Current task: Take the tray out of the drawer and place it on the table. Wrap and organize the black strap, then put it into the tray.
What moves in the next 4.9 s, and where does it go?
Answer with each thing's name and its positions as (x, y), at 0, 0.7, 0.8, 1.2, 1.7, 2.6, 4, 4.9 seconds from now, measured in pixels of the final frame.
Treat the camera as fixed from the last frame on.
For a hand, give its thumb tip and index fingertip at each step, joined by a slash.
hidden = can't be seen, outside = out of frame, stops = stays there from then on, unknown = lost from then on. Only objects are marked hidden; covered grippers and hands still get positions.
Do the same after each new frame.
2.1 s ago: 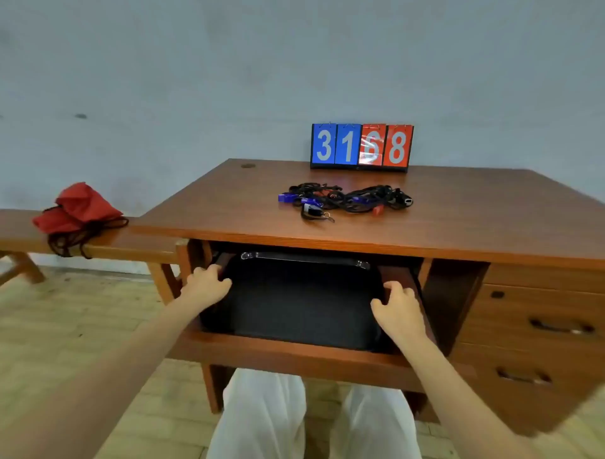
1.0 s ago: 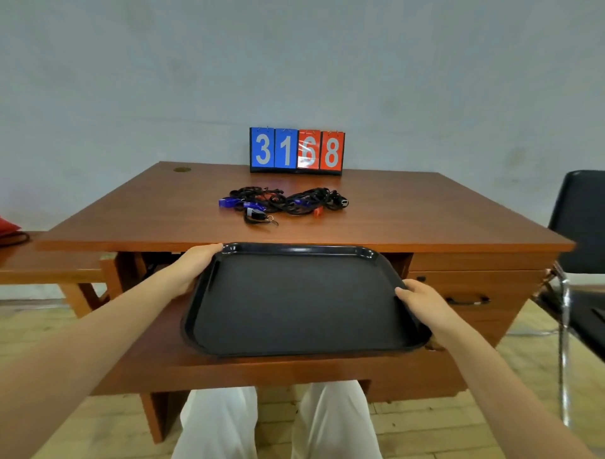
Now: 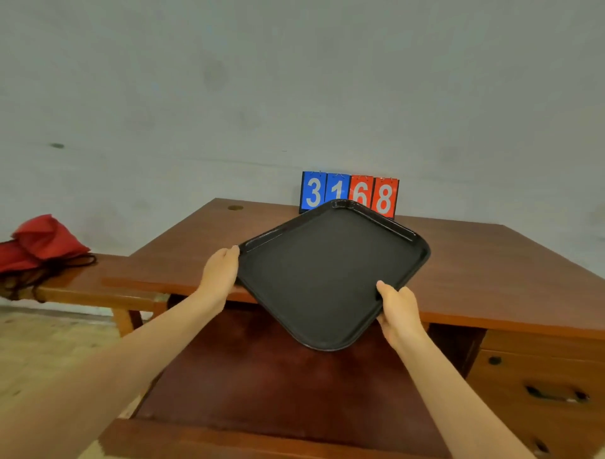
black plastic tray: (331, 270) (235, 235) (227, 233) (209, 243) (230, 252) stops
black whistle with black strap: (309, 267) (309, 267) (309, 267) (309, 267) (309, 267) hidden (353, 186) (309, 157)
left hand: (234, 244)/(246, 258) (154, 234)/(153, 246) (149, 234)/(150, 246) (135, 246)/(140, 257) (157, 253)/(156, 267) (180, 244)/(176, 239) (357, 163)/(358, 169) (259, 154)/(263, 160)
right hand: (377, 282)/(376, 276) (273, 255)/(270, 254) (269, 255)/(265, 253) (254, 254)/(257, 264) (271, 253)/(274, 253) (290, 266)/(282, 261) (347, 211)/(342, 203) (384, 168)/(381, 177)

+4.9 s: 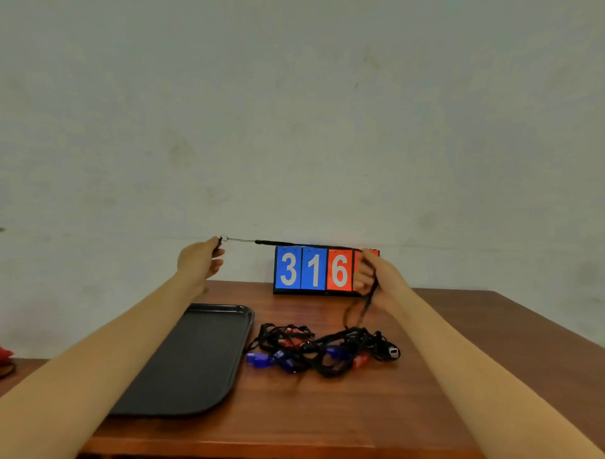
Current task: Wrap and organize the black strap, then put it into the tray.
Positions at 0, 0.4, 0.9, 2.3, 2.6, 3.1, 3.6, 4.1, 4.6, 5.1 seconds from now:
black whistle with black strap: (274, 243) (339, 293) (353, 314) (339, 300) (334, 305) (341, 311) (357, 307) (337, 310) (352, 324) (355, 306)
left hand: (216, 239)/(222, 246) (303, 261)/(307, 266) (343, 291)/(351, 291) (330, 294)/(331, 289) (328, 298)/(328, 294) (337, 304)/(339, 295) (348, 304)/(352, 296) (334, 305)/(333, 297) (350, 318)/(355, 310) (345, 303)/(349, 297)
right hand: (362, 250)/(359, 261) (402, 284)/(393, 295) (370, 312)/(365, 301) (360, 313)/(357, 318) (346, 319)/(343, 322) (359, 304)/(354, 305) (363, 306)/(357, 307) (343, 326)/(337, 325) (359, 309)/(353, 312) (356, 313)/(349, 317)

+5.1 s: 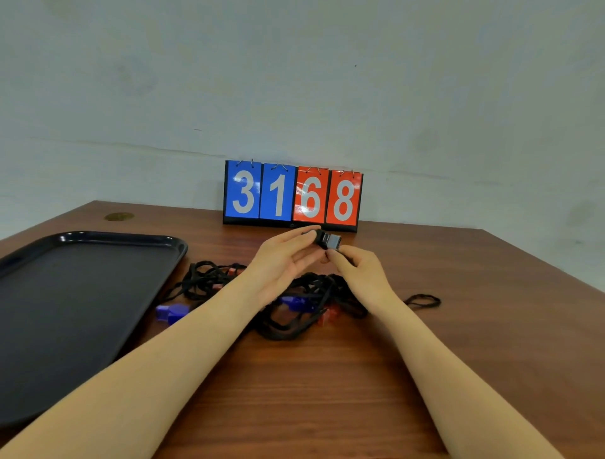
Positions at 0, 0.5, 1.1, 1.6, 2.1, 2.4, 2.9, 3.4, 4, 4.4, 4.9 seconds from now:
black whistle with black strap: (327, 240) (314, 247) (310, 250) (336, 259) (310, 229) (303, 239) (329, 257) (336, 239) (312, 239) (311, 248) (333, 245)
left hand: (313, 236)/(320, 227) (304, 241)/(304, 229) (307, 238)/(310, 222) (325, 250)/(334, 237) (296, 228)/(300, 217) (290, 229)/(293, 215) (324, 247)/(334, 236) (321, 235)/(331, 224) (299, 231)/(302, 220) (305, 236)/(311, 227) (334, 246)/(333, 222)
right hand: (328, 250)/(318, 255) (315, 262)/(308, 271) (312, 260)/(305, 267) (346, 232)/(336, 242) (321, 251)/(313, 268) (316, 259)/(305, 268) (348, 231)/(338, 243) (344, 236)/(333, 248) (317, 261)/(305, 259) (326, 250)/(322, 251) (345, 238)/(334, 239)

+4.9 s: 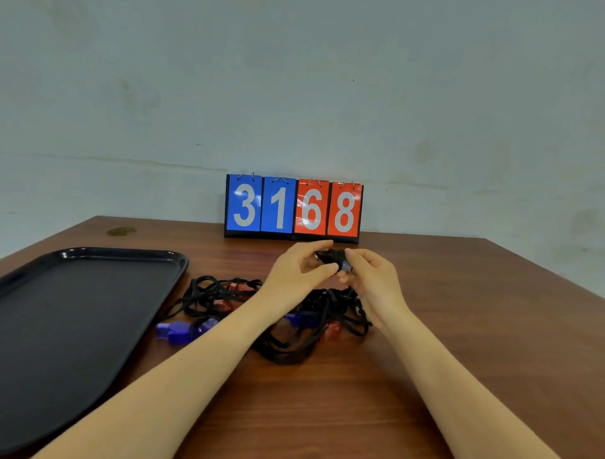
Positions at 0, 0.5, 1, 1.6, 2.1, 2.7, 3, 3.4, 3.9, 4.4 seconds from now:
black whistle with black strap: (335, 259) (327, 257) (307, 258) (299, 256) (316, 254) (317, 265) (322, 261) (303, 248) (312, 248) (322, 268)
left hand: (335, 261)/(334, 236) (321, 250)/(334, 246) (312, 254)/(315, 249) (305, 251)/(309, 247) (316, 243)/(323, 248) (317, 246)/(323, 260) (325, 254)/(334, 262) (302, 239)/(315, 240) (315, 243)/(323, 245) (323, 264)/(332, 270)
right hand: (347, 251)/(335, 253) (351, 246)/(344, 245) (342, 256)/(339, 254) (324, 265)/(318, 266) (331, 261)/(327, 257) (327, 259)/(326, 255) (335, 255)/(327, 247) (324, 265)/(317, 264) (340, 250)/(336, 249) (333, 257)/(327, 251)

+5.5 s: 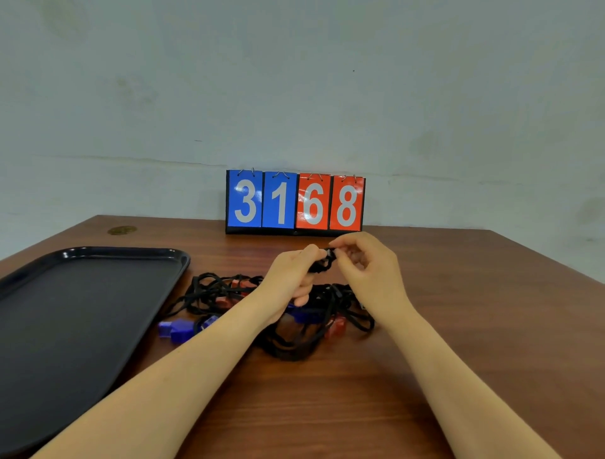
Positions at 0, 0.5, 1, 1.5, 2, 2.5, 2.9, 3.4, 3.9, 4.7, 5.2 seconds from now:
black whistle with black strap: (323, 261) (316, 248) (313, 245) (315, 248) (312, 248) (329, 269) (313, 258) (331, 254) (327, 253) (326, 258) (321, 271)
left hand: (319, 253)/(329, 257) (315, 240)/(326, 244) (312, 236)/(323, 242) (315, 240)/(325, 244) (315, 242)/(322, 250) (334, 262)/(340, 269) (319, 250)/(325, 251) (333, 250)/(342, 257) (318, 237)/(331, 258) (328, 248)/(334, 259) (315, 260)/(319, 274)
right hand: (336, 251)/(329, 242) (347, 241)/(343, 238) (329, 257)/(326, 249) (327, 256)/(324, 252) (337, 244)/(330, 245) (338, 249)/(333, 255) (332, 253)/(323, 252) (345, 243)/(335, 249) (337, 247)/(326, 249) (338, 250)/(334, 246) (328, 262)/(323, 259)

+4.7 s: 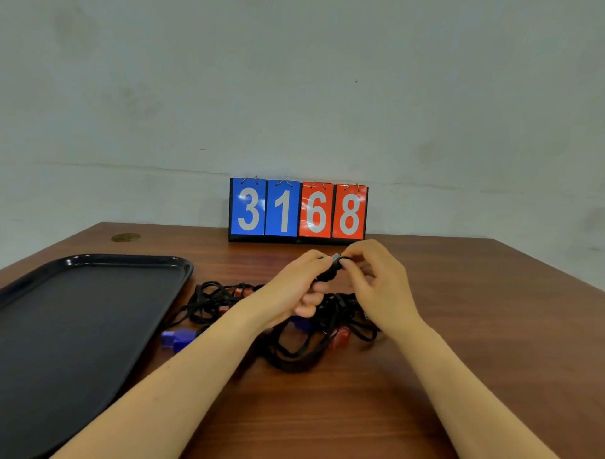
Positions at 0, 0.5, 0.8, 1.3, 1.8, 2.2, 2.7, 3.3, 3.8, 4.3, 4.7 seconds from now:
black whistle with black strap: (330, 268) (325, 280) (330, 273) (327, 275) (328, 274) (327, 271) (326, 268) (326, 268) (320, 266) (317, 271) (317, 251)
left hand: (332, 258)/(338, 268) (319, 269)/(322, 283) (333, 261)/(333, 277) unknown
right hand: (342, 260)/(338, 255) (332, 272)/(327, 268) (338, 262)/(329, 258) (335, 263)/(331, 256) (339, 264)/(331, 255) (334, 265)/(332, 262) (333, 264)/(329, 260) (334, 264)/(327, 258) (332, 260)/(325, 252) (330, 264)/(320, 254) (325, 256)/(316, 261)

